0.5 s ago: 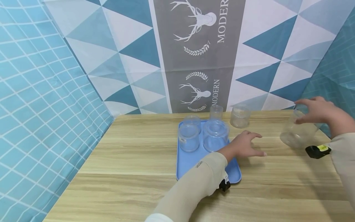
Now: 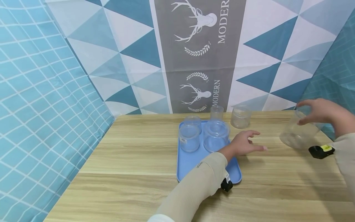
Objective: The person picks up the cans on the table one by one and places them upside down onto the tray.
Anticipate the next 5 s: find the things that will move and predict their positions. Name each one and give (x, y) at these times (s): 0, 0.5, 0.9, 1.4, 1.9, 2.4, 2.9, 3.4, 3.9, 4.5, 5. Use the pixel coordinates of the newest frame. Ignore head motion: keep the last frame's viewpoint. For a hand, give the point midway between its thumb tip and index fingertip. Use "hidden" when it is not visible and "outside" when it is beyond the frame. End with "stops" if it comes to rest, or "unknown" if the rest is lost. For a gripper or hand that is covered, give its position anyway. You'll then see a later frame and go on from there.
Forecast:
tall clear plastic can: hidden (298, 130) (293, 128) (288, 129) (287, 127) (287, 126) (286, 121) (279, 120) (265, 120) (248, 120) (239, 121)
left hand: (263, 141) (261, 138) (260, 135) (260, 134) (262, 131) (262, 129) (258, 124) (245, 118) (232, 116) (219, 114) (211, 112)

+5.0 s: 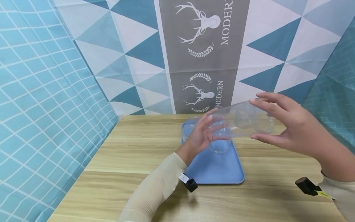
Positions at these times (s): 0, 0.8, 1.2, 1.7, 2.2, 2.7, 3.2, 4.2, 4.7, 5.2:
tall clear plastic can: (242, 120) (224, 113) (208, 114) (191, 117) (186, 124) (186, 130) (186, 137) (193, 155) stops
left hand: (214, 112) (199, 109) (186, 108) (171, 107) (168, 109) (170, 112) (175, 119) (194, 141) (197, 146) (200, 148)
right hand: (253, 120) (262, 117) (255, 128) (246, 140) (237, 151) stops

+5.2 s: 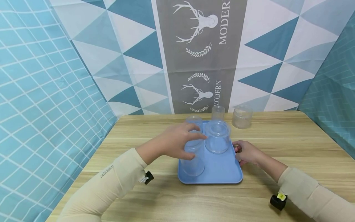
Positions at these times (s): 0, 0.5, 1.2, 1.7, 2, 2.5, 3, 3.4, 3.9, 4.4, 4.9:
left hand: (198, 148) (200, 149) (207, 148) (219, 153) (224, 154) (234, 159) (241, 162) (245, 154) (247, 145) (247, 134) (249, 129)
right hand: (234, 153) (233, 153) (232, 153) (234, 152) (236, 144) (246, 128) (247, 120) (246, 114) (242, 111) (240, 109) (239, 109)

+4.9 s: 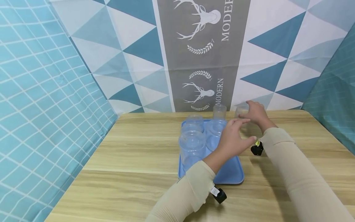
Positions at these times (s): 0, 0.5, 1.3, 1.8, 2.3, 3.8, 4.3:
medium clear plastic can: (245, 115) (249, 116) (257, 116) (264, 118) (270, 119) (263, 129) (261, 129)
left hand: (252, 129) (251, 128) (251, 125) (251, 124) (251, 124) (246, 119) (247, 120)
right hand: (242, 108) (244, 109) (250, 113) (262, 113) (273, 114) (275, 131) (275, 132)

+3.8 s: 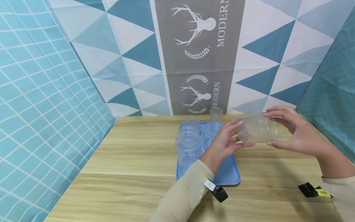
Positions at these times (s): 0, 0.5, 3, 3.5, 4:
medium clear plastic can: (257, 129) (255, 129) (236, 153) (228, 157) (223, 160)
left hand: (241, 121) (242, 122) (243, 148) (236, 156) (234, 161)

